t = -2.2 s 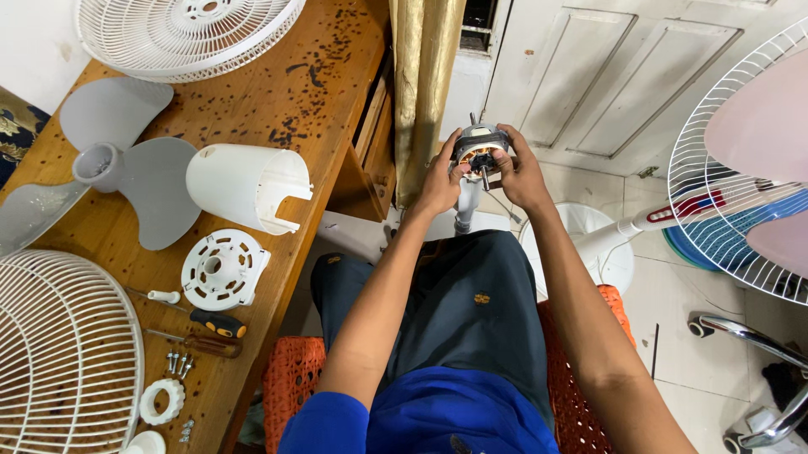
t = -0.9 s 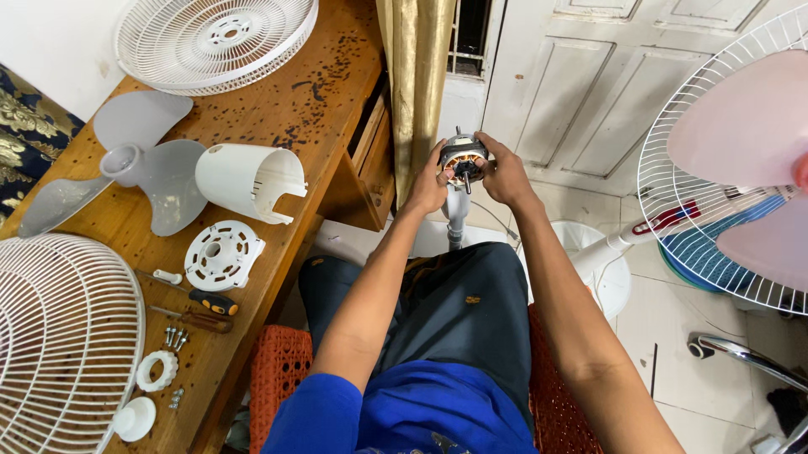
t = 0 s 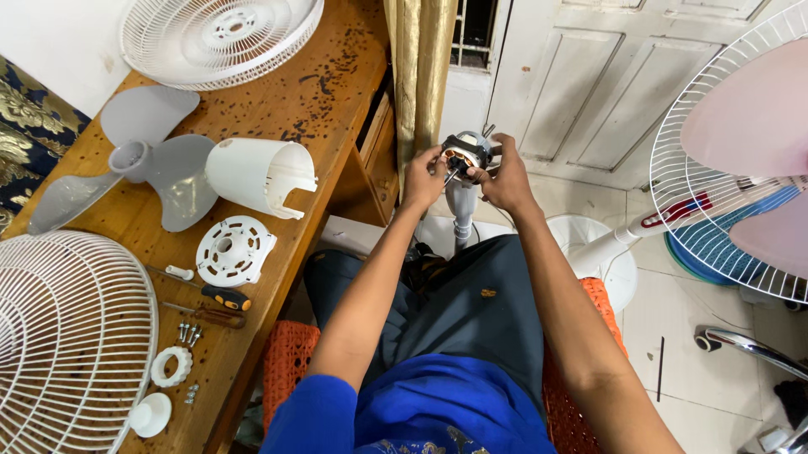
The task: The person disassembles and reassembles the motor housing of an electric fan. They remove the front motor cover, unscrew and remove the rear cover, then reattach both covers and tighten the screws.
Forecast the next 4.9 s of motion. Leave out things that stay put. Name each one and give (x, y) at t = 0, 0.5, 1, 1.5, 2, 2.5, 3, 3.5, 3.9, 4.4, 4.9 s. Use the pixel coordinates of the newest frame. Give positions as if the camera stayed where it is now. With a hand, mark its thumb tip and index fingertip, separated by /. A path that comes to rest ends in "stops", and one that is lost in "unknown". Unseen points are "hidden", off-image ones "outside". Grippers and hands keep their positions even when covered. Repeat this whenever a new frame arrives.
fan motor on white stand: (466, 153) (439, 166) (417, 183) (414, 186) (408, 197) (415, 193) (403, 190) (409, 167) (411, 160) (408, 164) (404, 161)
left hand: (443, 160)/(441, 145) (426, 176)/(438, 158) (356, 195)/(358, 175) (354, 201)/(356, 185) (416, 200)/(419, 168) (433, 195)/(436, 167) (433, 194)/(433, 167) (431, 188)/(441, 166) (440, 183)/(446, 168) stops
right hand: (472, 174)/(495, 140) (453, 168)/(469, 124) (457, 156)/(467, 139) (461, 156)/(475, 139) (447, 170)/(470, 153) (456, 169)/(473, 147) (453, 170)/(468, 146) (450, 165)/(473, 143) stops

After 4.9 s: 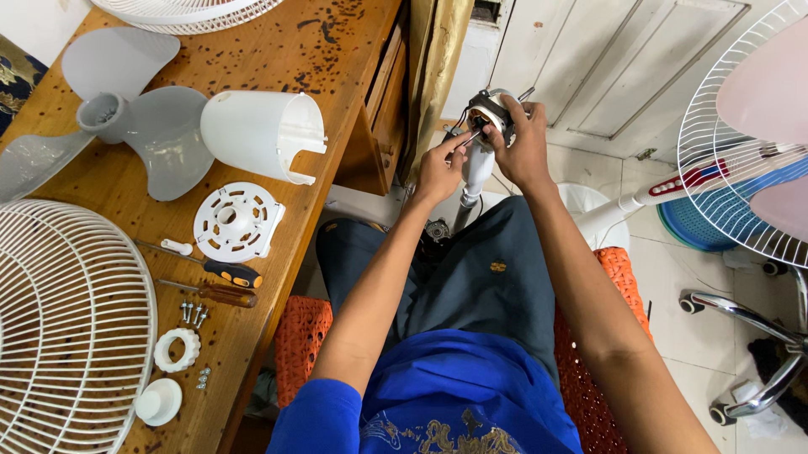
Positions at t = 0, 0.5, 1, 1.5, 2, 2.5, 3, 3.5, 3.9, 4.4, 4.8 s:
metal rear motor cover with gearbox: hidden hidden hidden hidden hidden (429, 295) (419, 210) (429, 166) (432, 156) (415, 160) (423, 153)
left hand: (464, 149)/(470, 133) (458, 147)/(461, 131) (442, 178)/(442, 171) (430, 229)/(428, 234) (412, 311)/(410, 275) (422, 284)/(412, 275) (411, 217)/(408, 211) (403, 186)/(406, 177) (429, 179)/(409, 150) (408, 179)/(407, 158) (414, 175)/(417, 147)
right hand: (485, 130)/(505, 97) (482, 136)/(525, 96) (478, 153)/(527, 138) (433, 237)/(438, 225) (419, 290)/(432, 265) (434, 300)/(452, 280) (432, 222)/(443, 211) (451, 161)/(439, 161) (455, 151)/(443, 148) (453, 148)/(442, 149) (449, 142)/(439, 129)

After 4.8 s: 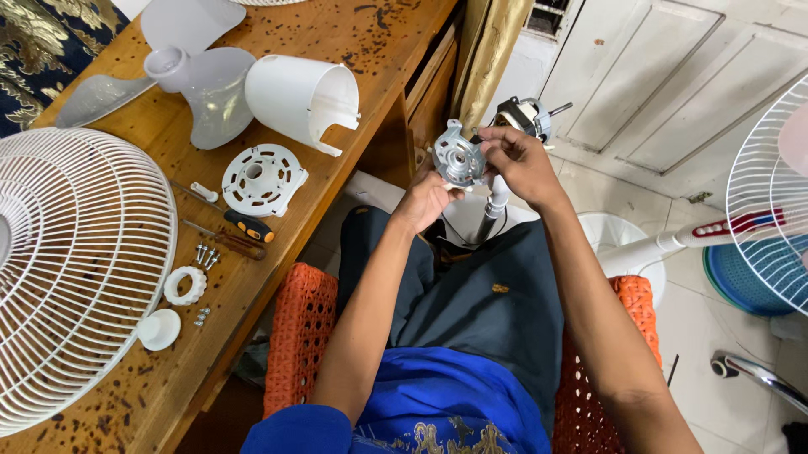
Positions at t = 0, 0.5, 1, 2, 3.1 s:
metal rear motor cover with gearbox: (457, 159) (474, 107) (471, 68) (413, 106) (428, 160)
left hand: (445, 179)/(452, 153) (472, 125)/(467, 106) (469, 81)/(458, 65) (424, 125)/(400, 103) (438, 179)/(428, 150)
right hand: (483, 151)/(475, 139) (498, 122)/(489, 103) (500, 65)/(482, 63) (438, 95)/(435, 122) (446, 162)/(441, 161)

